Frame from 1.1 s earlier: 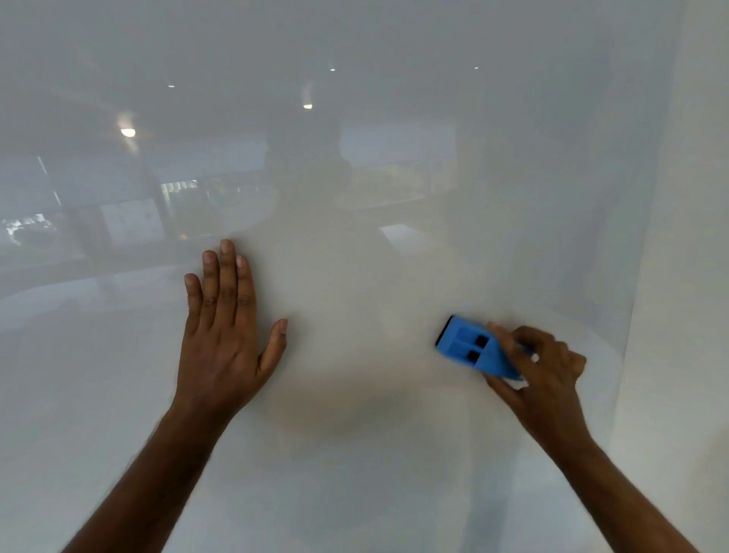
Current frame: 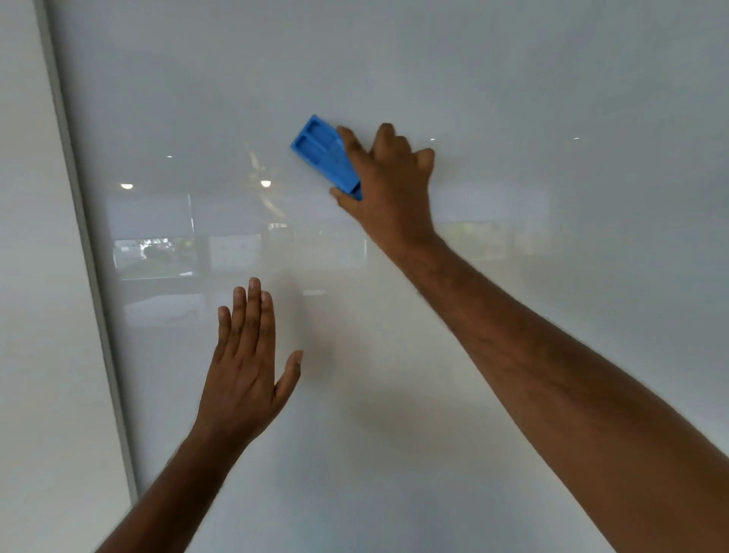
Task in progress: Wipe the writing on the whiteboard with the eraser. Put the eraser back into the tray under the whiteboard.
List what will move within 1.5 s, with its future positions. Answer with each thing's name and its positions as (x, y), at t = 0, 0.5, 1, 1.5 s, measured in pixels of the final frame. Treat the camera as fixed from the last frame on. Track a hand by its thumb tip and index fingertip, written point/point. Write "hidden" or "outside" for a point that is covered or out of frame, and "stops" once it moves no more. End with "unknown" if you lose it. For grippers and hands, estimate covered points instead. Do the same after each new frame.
blue whiteboard eraser: (336, 158) (350, 349) (569, 489) outside
left hand: (293, 346)/(257, 291) (292, 378)/(261, 322) (482, 484)/(460, 417) outside
right hand: (334, 197)/(344, 137) (379, 361)/(350, 319) (582, 528)/(588, 474) outside

